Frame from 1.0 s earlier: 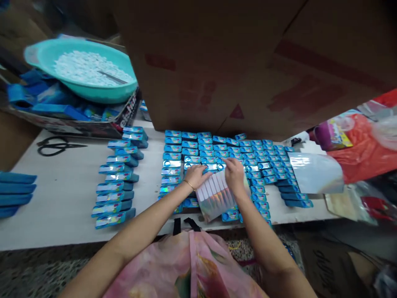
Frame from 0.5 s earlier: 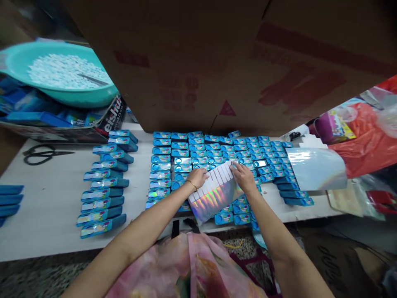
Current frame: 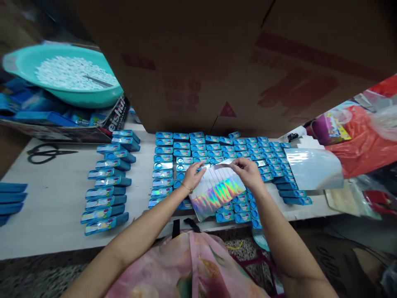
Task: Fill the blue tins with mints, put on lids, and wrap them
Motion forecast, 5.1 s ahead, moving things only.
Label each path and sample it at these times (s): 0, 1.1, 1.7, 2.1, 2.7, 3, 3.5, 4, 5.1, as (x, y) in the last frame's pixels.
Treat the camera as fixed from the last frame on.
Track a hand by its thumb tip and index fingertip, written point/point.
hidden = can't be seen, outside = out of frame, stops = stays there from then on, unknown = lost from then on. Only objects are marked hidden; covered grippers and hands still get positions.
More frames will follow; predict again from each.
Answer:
holographic sticker sheet: (215, 190) (212, 190) (212, 190) (212, 190) (207, 192) (217, 190) (210, 184) (207, 188) (213, 195)
holographic sticker strip: (221, 166) (154, 174) (156, 170) (158, 168) (161, 174) (161, 174) hidden hidden hidden
left hand: (205, 169)/(206, 163) (144, 169)/(149, 172) (147, 170)/(148, 171) (151, 167)/(151, 168) (157, 178)/(160, 176) (194, 195)/(193, 188) (180, 180)/(183, 171) (172, 191)/(176, 185) (186, 166)/(185, 170)
right hand: (232, 165)/(232, 168) (156, 172)/(159, 173) (159, 169)/(161, 171) (162, 166)/(164, 168) (194, 161)/(191, 153) (238, 176)/(240, 173) (239, 185)/(240, 176) (237, 197)/(240, 185) (240, 169)/(239, 172)

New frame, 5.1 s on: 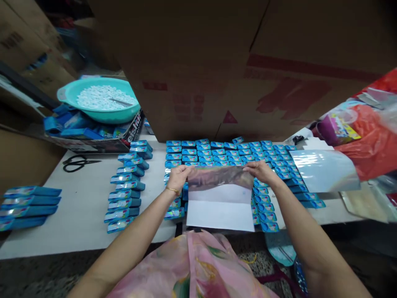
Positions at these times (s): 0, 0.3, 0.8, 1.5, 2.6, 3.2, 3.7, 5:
holographic sticker sheet: (220, 195) (224, 186) (225, 190) (211, 187) (210, 179) (207, 181) (210, 182) (189, 167)
holographic sticker strip: hidden hidden hidden (178, 177) (168, 166) hidden hidden hidden
left hand: (193, 167)/(193, 171) (202, 166)/(202, 170) (190, 176)/(193, 178) (177, 176)/(178, 177) (161, 165)/(161, 166) (178, 169)/(178, 166) (182, 181)/(179, 174) (155, 156)/(158, 158)
right hand: (243, 169)/(242, 172) (223, 158)/(221, 155) (196, 181)/(189, 176) (181, 172)/(181, 174) (172, 164)/(174, 166) (193, 167)/(192, 161) (185, 176)/(180, 172) (167, 154)/(169, 156)

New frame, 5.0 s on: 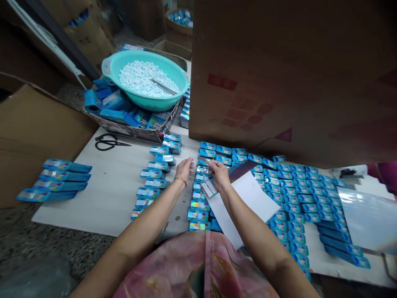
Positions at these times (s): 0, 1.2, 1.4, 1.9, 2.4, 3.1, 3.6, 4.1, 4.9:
holographic sticker sheet: (243, 200) (243, 200) (243, 200) (255, 203) (255, 204) (251, 208) (252, 205) stops
holographic sticker strip: hidden hidden hidden hidden hidden (227, 190) (207, 162) (203, 153) (202, 160)
left hand: (194, 158)/(194, 160) (198, 159)/(196, 156) (196, 158)/(194, 155) (219, 190)/(217, 179) (218, 187)/(217, 183) (219, 186)/(217, 184) (197, 160)/(201, 161) (197, 150)/(195, 151) (196, 155)/(199, 154)
right hand: (210, 161)/(210, 163) (210, 162)/(209, 164) (213, 163)/(211, 162) (230, 183)/(229, 174) (226, 186)/(222, 183) (229, 186)/(226, 184) (213, 161)/(213, 163) (209, 151)/(209, 153) (212, 158)/(207, 151)

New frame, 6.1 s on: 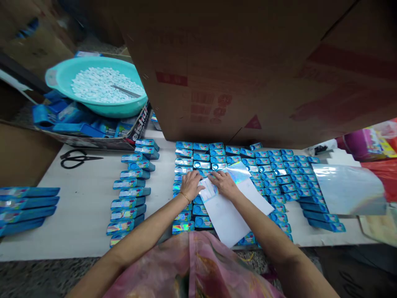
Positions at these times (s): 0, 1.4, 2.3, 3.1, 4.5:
long row of blue tins: (183, 209) (183, 209) (183, 209) (182, 207) (157, 199)
short row of blue tins: (184, 156) (184, 156) (184, 156) (184, 156) (175, 157)
holographic sticker strip: hidden (179, 147) (180, 151) (184, 155) hidden
left hand: (205, 187)/(204, 179) (171, 145)/(171, 147) (170, 148)/(169, 147) (192, 193)/(192, 178) (184, 166)/(184, 152)
right hand: (215, 182)/(208, 175) (184, 144)/(184, 145) (190, 149)/(186, 144) (183, 236)/(185, 209) (214, 187)/(208, 175)

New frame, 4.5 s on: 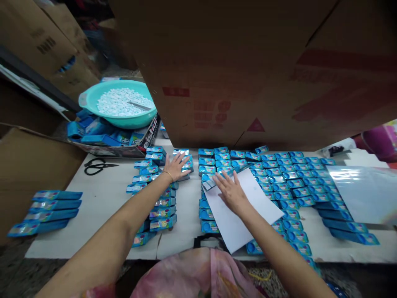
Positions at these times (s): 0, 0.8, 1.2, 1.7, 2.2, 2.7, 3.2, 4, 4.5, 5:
holographic sticker sheet: (241, 207) (250, 213) (250, 218) (261, 203) (258, 198) (258, 198) (258, 198) (265, 198) (268, 207) (267, 218)
holographic sticker strip: hidden hidden hidden (243, 189) (220, 215) (211, 222) stops
left hand: (190, 170)/(190, 157) (204, 173)/(204, 161) (233, 193)/(230, 195) (239, 186)/(238, 188) (217, 228)/(219, 212) (201, 230)/(199, 220) (204, 227)/(200, 219) (231, 189)/(230, 188) (238, 193)/(235, 188) (238, 191)/(237, 188)
right hand: (219, 189)/(213, 177) (244, 198)/(237, 188) (241, 206)/(236, 193) (257, 199)/(252, 195) (235, 224)/(234, 227) (214, 230)/(215, 231) (217, 228)/(218, 225) (246, 179)/(239, 174) (246, 187)/(241, 181) (270, 195)/(266, 195)

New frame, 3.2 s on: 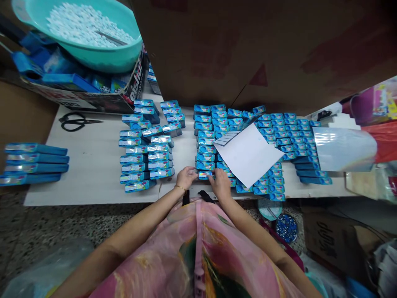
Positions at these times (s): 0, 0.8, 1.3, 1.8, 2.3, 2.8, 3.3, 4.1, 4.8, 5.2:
holographic sticker sheet: (248, 153) (255, 152) (255, 160) (254, 166) (256, 167) (256, 167) (256, 167) (252, 167) stops
holographic sticker strip: hidden hidden hidden (259, 142) (214, 160) (201, 165) (203, 165) hidden hidden hidden
left hand: (199, 175)/(195, 170) (224, 143)/(224, 143) (231, 147)/(229, 143) (232, 145)/(231, 143) (210, 157)/(208, 153) (195, 163)/(192, 157) (188, 162)/(187, 157) (239, 150)/(235, 140) (239, 149)/(237, 144) (240, 148)/(236, 144)
right hand: (211, 175)/(211, 173) (241, 132)/(235, 129) (239, 142)/(234, 138) (264, 140)/(260, 141) (223, 161)/(221, 162) (208, 166)/(208, 168) (210, 172)/(205, 164) (252, 136)/(249, 132) (253, 146)/(248, 140) (257, 150)/(253, 148)

